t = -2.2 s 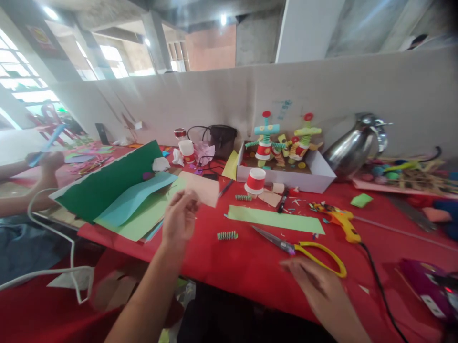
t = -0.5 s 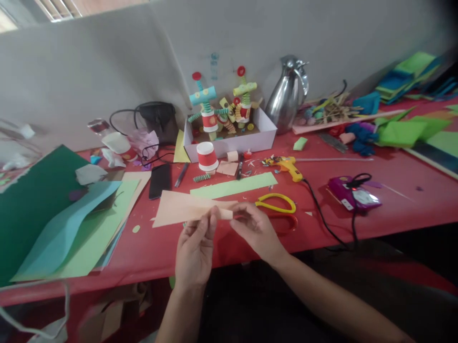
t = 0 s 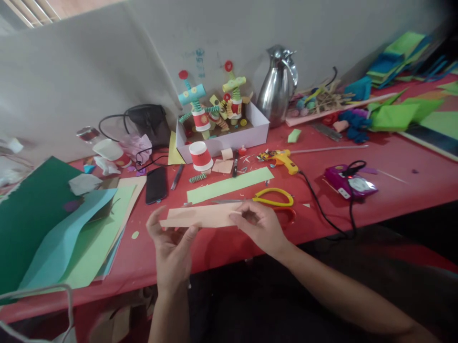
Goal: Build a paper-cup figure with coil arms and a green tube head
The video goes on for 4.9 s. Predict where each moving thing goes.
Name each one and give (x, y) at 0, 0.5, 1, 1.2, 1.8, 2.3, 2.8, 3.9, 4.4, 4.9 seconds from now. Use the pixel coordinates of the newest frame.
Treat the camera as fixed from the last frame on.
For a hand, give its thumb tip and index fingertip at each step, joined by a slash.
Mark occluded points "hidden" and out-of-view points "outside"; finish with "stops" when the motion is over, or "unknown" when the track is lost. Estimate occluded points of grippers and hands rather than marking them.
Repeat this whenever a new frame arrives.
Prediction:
peach paper sheet: (203, 216) (206, 219) (205, 223) (201, 223) (202, 224) (199, 217) (186, 209) (123, 215) (117, 219) (108, 223)
small peach paper piece: hidden hidden hidden hidden hidden hidden hidden (244, 217) (244, 217) (214, 184)
scissors with red and yellow handles: (256, 201) (256, 201) (256, 201) (256, 201) (256, 201) (260, 206) (269, 235) (270, 218) (273, 200) (272, 198)
left hand: (198, 224)/(170, 208) (191, 223)/(182, 225) (190, 228)/(164, 219) (219, 226)/(207, 211) (225, 219)/(221, 217) (210, 212)/(205, 213) (195, 208)/(191, 209) (140, 214)/(136, 214) unknown
right hand: (233, 214)/(238, 220) (239, 212)/(242, 214) (241, 210)/(244, 198) (237, 211)/(241, 198) (232, 216)/(237, 204) (276, 216)/(261, 202) (274, 272)/(262, 225) (263, 224)/(262, 215) (266, 208)/(249, 198) (226, 176)/(212, 173)

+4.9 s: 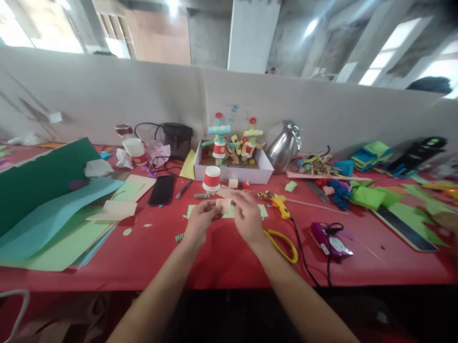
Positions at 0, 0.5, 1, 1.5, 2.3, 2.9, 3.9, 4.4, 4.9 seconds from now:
small peach paper piece: (223, 205) (226, 202) (226, 202) (225, 199) (223, 199) (229, 205) (239, 213) (235, 208) (230, 203)
scissors with red and yellow handles: (266, 234) (266, 234) (266, 234) (266, 234) (266, 234) (266, 234) (263, 235) (263, 236) (282, 232)
left hand: (225, 206)/(223, 204) (225, 202)/(224, 204) (225, 203)/(222, 204) (226, 203)/(221, 209) (221, 200)/(218, 204) (230, 205)/(226, 209) (238, 213)/(235, 219) (235, 209)/(230, 216) (230, 205)/(224, 213)
right hand: (235, 202)/(224, 195) (229, 199)/(228, 200) (232, 197)/(231, 199) (230, 199)/(229, 202) (234, 194)/(233, 204) (231, 205)/(230, 210) (241, 212)/(241, 216) (274, 252)/(268, 232) (282, 248)/(279, 230)

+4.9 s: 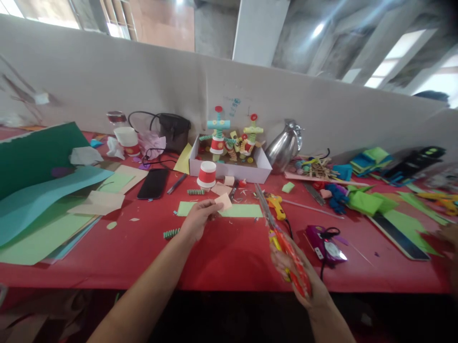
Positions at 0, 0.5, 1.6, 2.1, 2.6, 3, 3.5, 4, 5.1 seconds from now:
scissors with red and yellow handles: (276, 235) (264, 244) (248, 248) (246, 250) (244, 250) (244, 250) (244, 250) (243, 254) (247, 262)
left hand: (224, 204)/(216, 212) (222, 204)/(214, 210) (236, 205)/(232, 203) (235, 209)/(232, 207) (232, 211)/(229, 209) (230, 211)/(227, 209) (227, 209)/(221, 212) (222, 208)/(214, 210) (215, 203)/(209, 209)
right hand: (276, 252)/(274, 232) (271, 259)/(260, 245) (242, 252)/(233, 243) (242, 259)/(236, 238) (240, 264)/(235, 253) (240, 264)/(234, 252) (241, 261)/(234, 255) (241, 264)/(233, 255) (243, 276)/(235, 261)

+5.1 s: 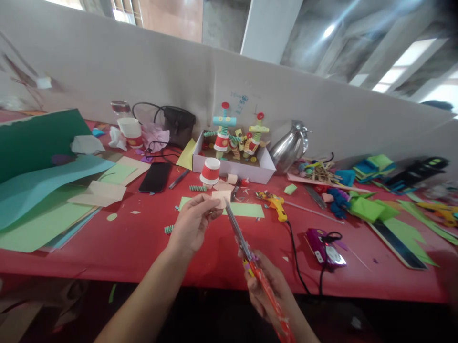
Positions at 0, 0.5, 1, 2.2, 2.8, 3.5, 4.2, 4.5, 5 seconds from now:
small peach paper piece: (221, 198) (220, 198) (220, 198) (222, 205) (222, 207) (222, 213) (220, 212) (217, 210) (214, 208)
left hand: (220, 199)/(214, 205) (219, 199)/(211, 205) (218, 198)/(212, 204) (227, 209)/(222, 214) (226, 210)/(222, 215) (225, 211)/(218, 219) (220, 209)/(214, 213) (217, 205)/(210, 209) (215, 203)/(210, 209)
right hand: (246, 275)/(237, 259) (244, 276)/(236, 260) (244, 277)/(237, 259) (245, 275)/(232, 261) (247, 277)/(230, 262) (245, 276)/(235, 258) (248, 272)/(233, 261) (248, 275)/(234, 262) (246, 289)/(235, 270)

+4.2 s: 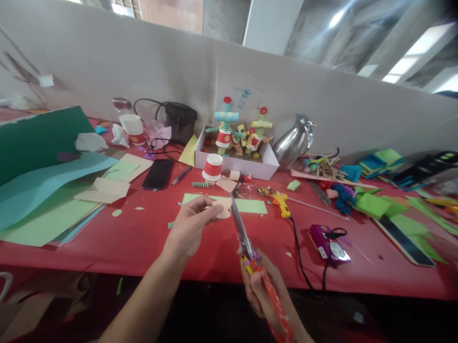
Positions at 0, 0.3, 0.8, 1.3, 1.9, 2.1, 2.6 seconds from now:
scissors with red and yellow handles: (250, 256) (251, 258) (252, 263) stops
right hand: (251, 266)/(236, 256) (251, 270)/(237, 257) (249, 283)/(238, 265) (246, 286)/(237, 262) (254, 289)/(249, 258) (253, 286)/(250, 254) (249, 283)/(248, 253)

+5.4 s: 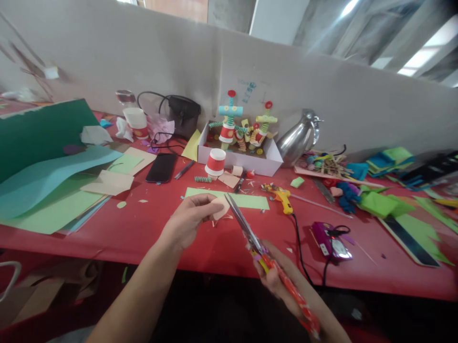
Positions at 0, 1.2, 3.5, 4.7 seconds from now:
small peach paper piece: (220, 207) (221, 216) (218, 200) (216, 199)
left hand: (224, 203)/(220, 208) (230, 216)/(227, 220) (222, 195)/(221, 197) (218, 194)/(217, 197)
right hand: (265, 270)/(249, 246) (270, 277)/(252, 253) (285, 271)/(260, 292) (285, 268)/(249, 278)

